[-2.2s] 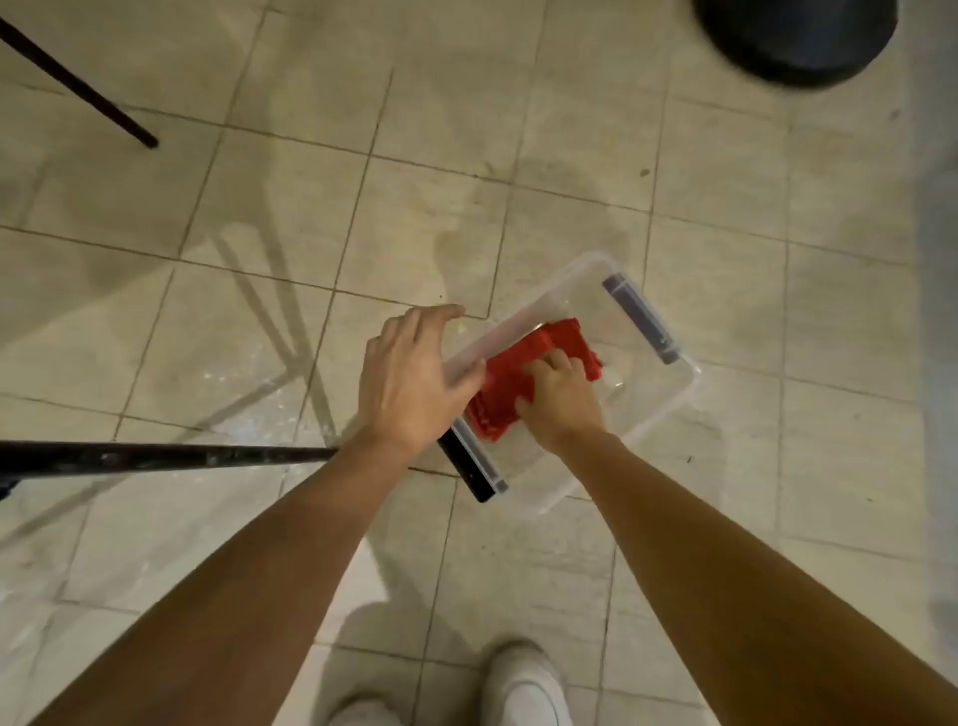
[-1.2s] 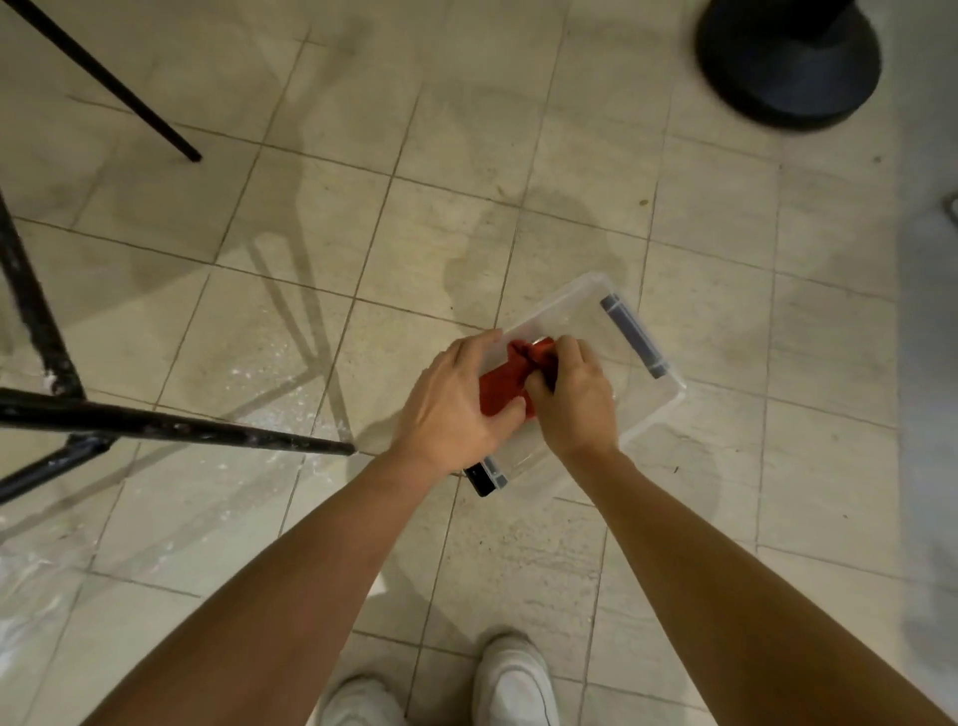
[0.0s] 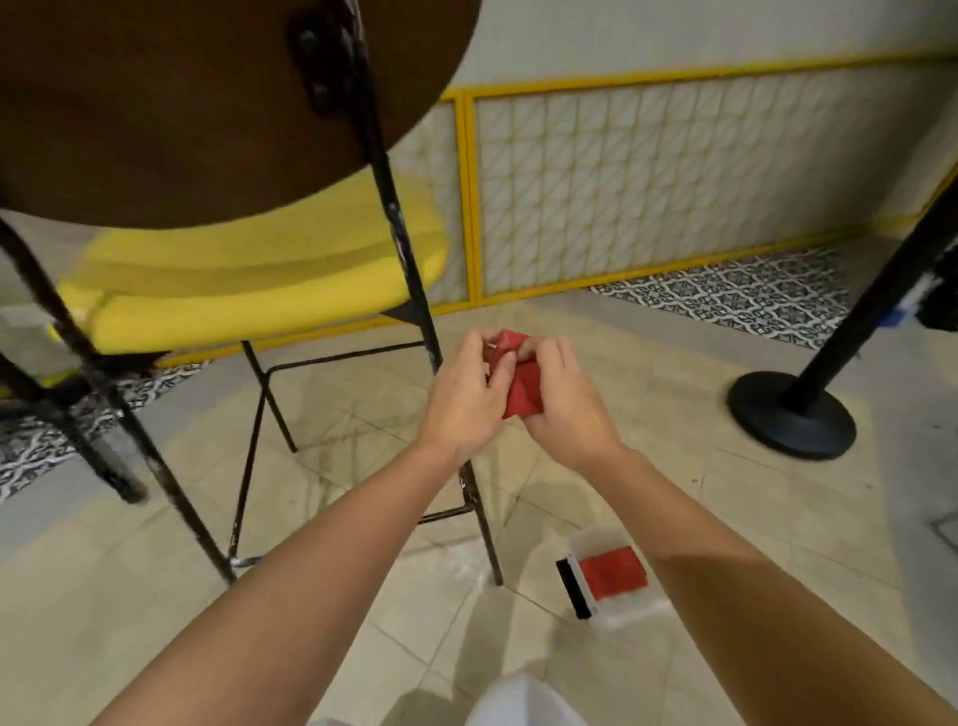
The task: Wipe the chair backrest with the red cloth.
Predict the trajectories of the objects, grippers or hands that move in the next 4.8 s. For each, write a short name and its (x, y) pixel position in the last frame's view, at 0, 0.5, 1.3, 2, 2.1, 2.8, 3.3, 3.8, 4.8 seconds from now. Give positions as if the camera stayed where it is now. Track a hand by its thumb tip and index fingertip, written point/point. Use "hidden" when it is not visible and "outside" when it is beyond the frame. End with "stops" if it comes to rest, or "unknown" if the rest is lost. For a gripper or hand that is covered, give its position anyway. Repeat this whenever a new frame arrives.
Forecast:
red cloth: (518, 377) (409, 116) (358, 73) (353, 35) (365, 81) (352, 62) (383, 41) (381, 113) (414, 191)
left hand: (509, 351)/(503, 338) (332, 122)/(322, 63) (269, 87)/outside (267, 96)/outside (268, 92)/outside (269, 104)/outside (270, 106)/outside (281, 125)/(250, 16) (326, 224)/(310, 137)
right hand: (525, 398)/(520, 358) (386, 150)/(420, 77) (346, 85)/(360, 24) (374, 58)/outside (388, 96)/(350, 41) (360, 95)/(333, 36) (381, 54)/outside (364, 112)/(362, 75) (414, 182)/(401, 160)

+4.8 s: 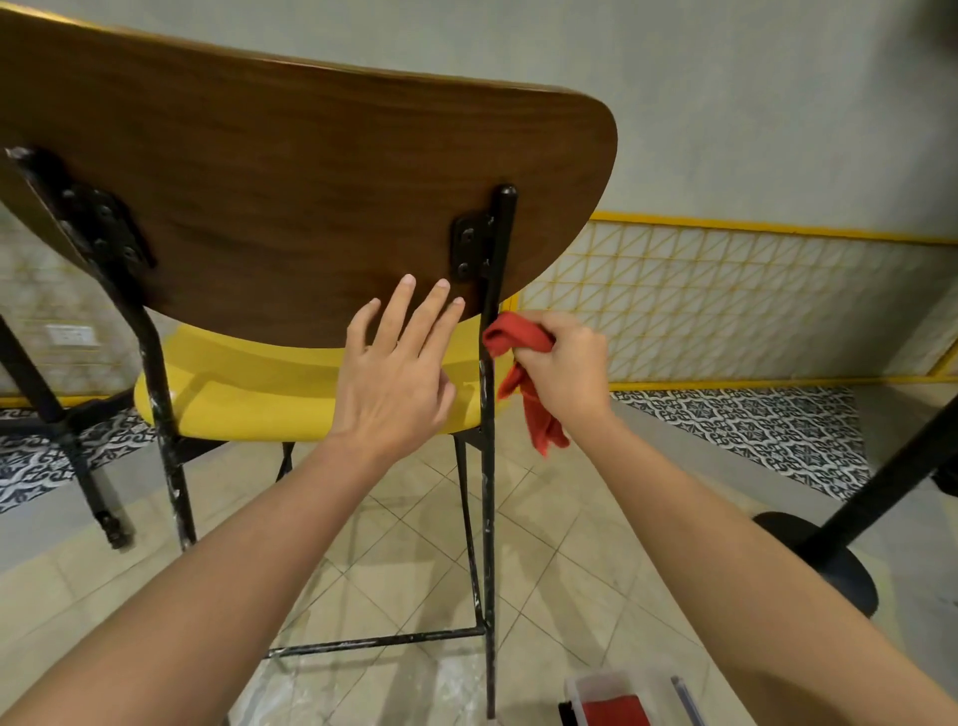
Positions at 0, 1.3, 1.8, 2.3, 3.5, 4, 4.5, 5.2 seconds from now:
red cloth: (518, 347) (488, 369) (479, 390) (471, 415) (493, 397) (491, 404) (522, 385) (506, 395)
left hand: (436, 367)/(442, 296) (430, 390)/(440, 313) (433, 408)/(442, 331) (425, 412)/(426, 339) (443, 433)/(440, 369) (447, 427)/(440, 367) (470, 432)/(439, 381) (461, 436)/(436, 391)
right hand: (520, 340)/(510, 319) (499, 380)/(488, 353) (491, 388)/(477, 368) (481, 422)/(469, 393) (524, 413)/(477, 380) (498, 428)/(474, 386) (526, 403)/(519, 367) (495, 373)/(499, 353)

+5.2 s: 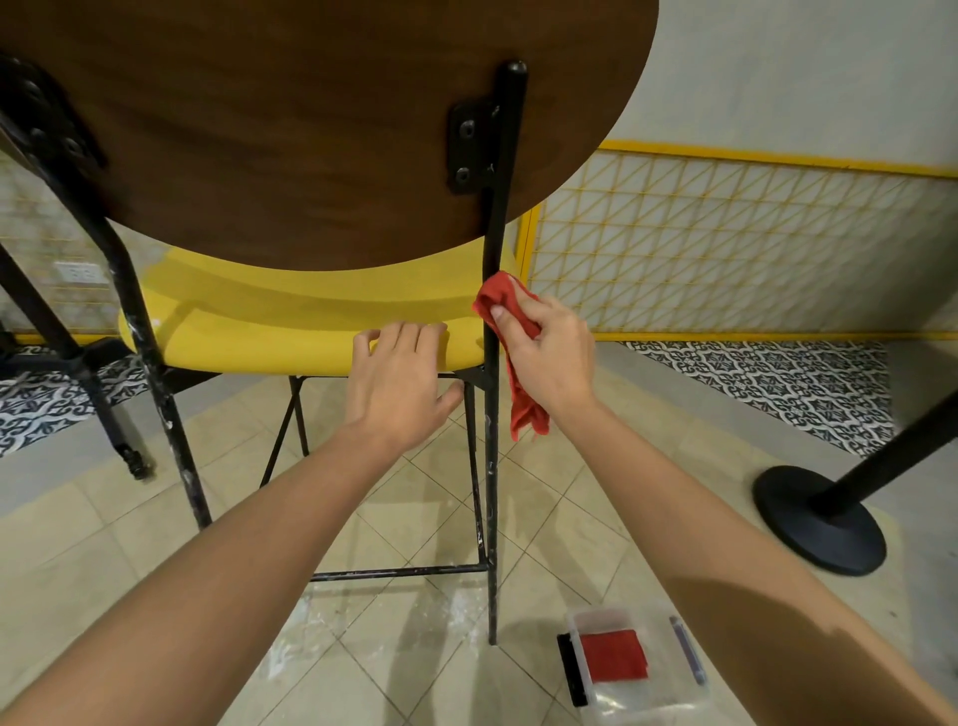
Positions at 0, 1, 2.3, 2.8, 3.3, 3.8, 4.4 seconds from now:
red cloth: (510, 329) (512, 365) (495, 387) (477, 383) (496, 391) (507, 409) (512, 463)
left hand: (461, 373)/(435, 325) (457, 369)/(435, 318) (438, 429)/(433, 371) (436, 426)/(435, 372) (441, 423)/(438, 368) (439, 421)/(439, 368) (454, 446)/(453, 402)
right hand: (499, 304)/(505, 283) (495, 354)/(499, 339) (499, 413)/(495, 385) (505, 409)/(490, 392) (500, 405)/(488, 387) (503, 364)/(499, 367) (495, 420)/(497, 414)

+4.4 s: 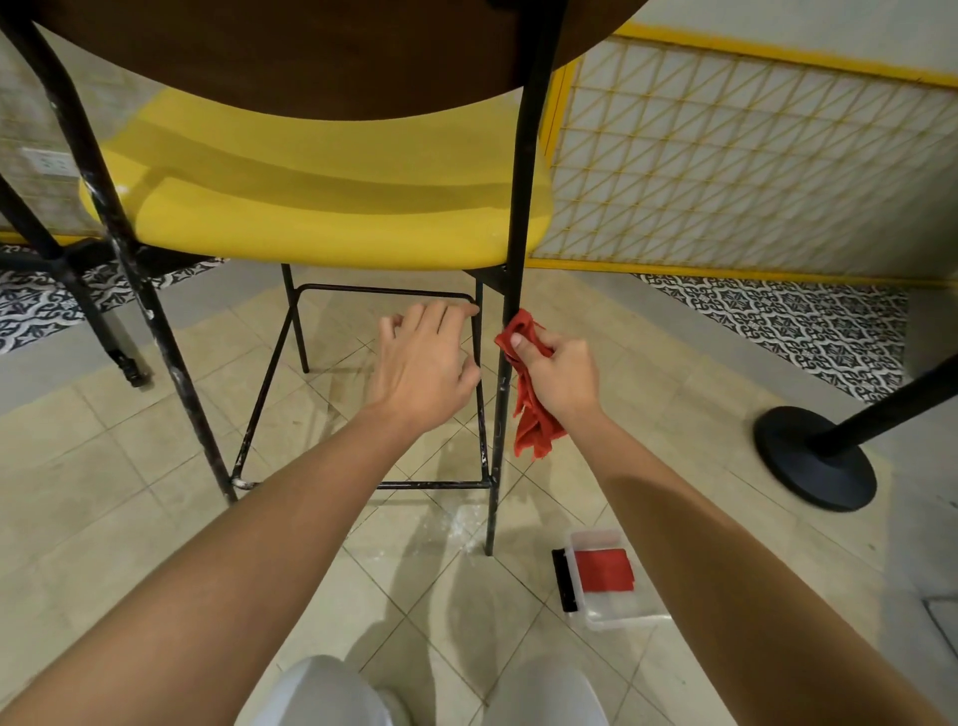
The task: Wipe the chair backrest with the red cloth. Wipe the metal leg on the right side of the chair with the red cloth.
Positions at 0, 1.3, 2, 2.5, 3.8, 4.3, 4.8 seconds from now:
red cloth: (528, 377) (464, 360) (503, 404) (519, 386) (523, 420) (510, 437) (518, 470)
left hand: (468, 355)/(468, 307) (459, 333)/(435, 319) (498, 367)/(496, 341) (504, 346)/(490, 311) (514, 403)/(494, 357) (507, 403)/(508, 377) (522, 464)/(509, 424)
right hand: (513, 330)/(514, 325) (554, 337)/(547, 307) (544, 358)/(517, 317) (554, 390)/(534, 354) (547, 411)/(529, 379) (551, 411)/(533, 378) (509, 423)/(504, 439)

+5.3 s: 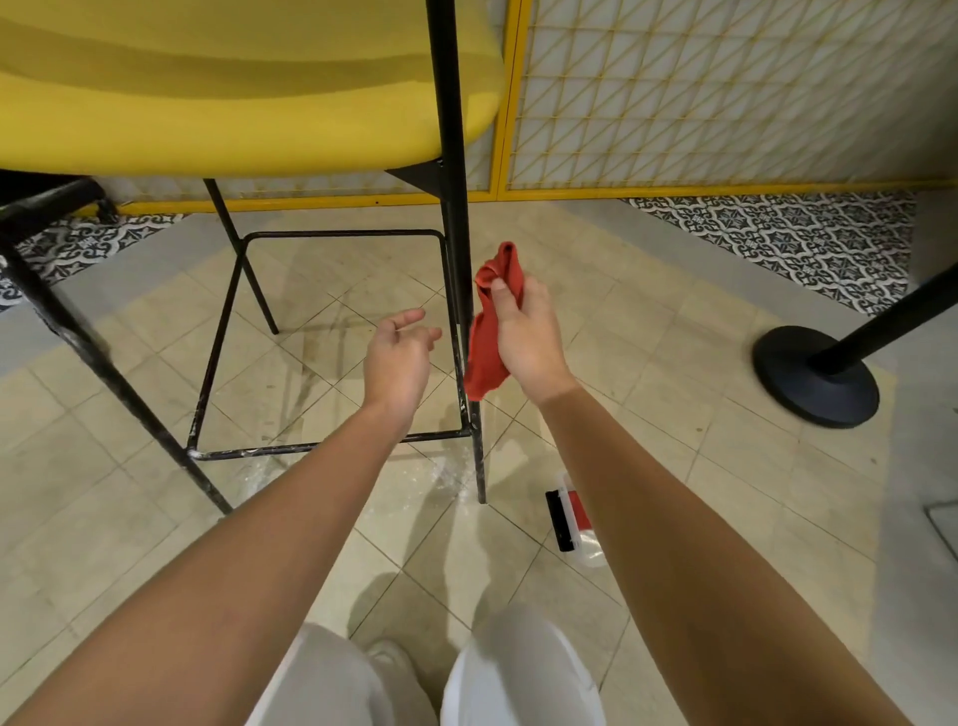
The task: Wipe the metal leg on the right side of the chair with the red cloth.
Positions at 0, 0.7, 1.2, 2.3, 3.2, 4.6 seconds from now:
red cloth: (493, 311) (474, 375) (482, 407) (487, 377) (479, 379) (480, 425)
left hand: (423, 338)/(427, 314) (435, 323)/(443, 306) (440, 340)/(447, 322) (444, 352)/(456, 345) (430, 351)/(444, 338) (445, 371)/(460, 364)
right hand: (497, 277)/(492, 268) (474, 334)/(465, 313) (477, 373)/(479, 359) (479, 333)/(470, 334) (484, 337)/(471, 338) (481, 389)/(480, 387)

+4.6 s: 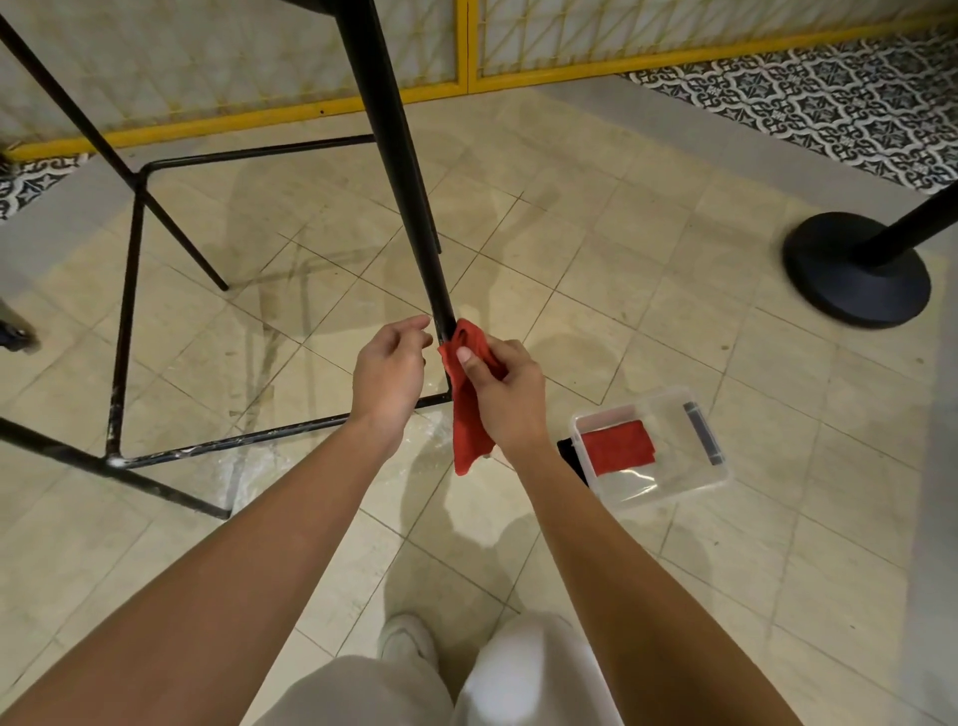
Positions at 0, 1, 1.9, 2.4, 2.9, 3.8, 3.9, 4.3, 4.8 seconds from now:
red cloth: (469, 392) (464, 404) (454, 385) (462, 396) (456, 413) (443, 351) (443, 357) (449, 341) (450, 341)
left hand: (411, 327)/(432, 315) (428, 346)/(433, 332) (427, 337)/(444, 352) (429, 352)/(447, 368) (444, 376)/(457, 387) (451, 327)/(443, 321) (452, 341)/(446, 333) (457, 308)/(452, 304) (453, 308)/(450, 301)
right hand: (464, 346)/(463, 340) (464, 358)/(464, 348) (482, 268)/(439, 288) (493, 288)/(457, 304) (516, 341)/(480, 364) (506, 324)/(474, 337) (506, 319)/(475, 330) (500, 303)/(469, 314) (499, 299)/(463, 309)

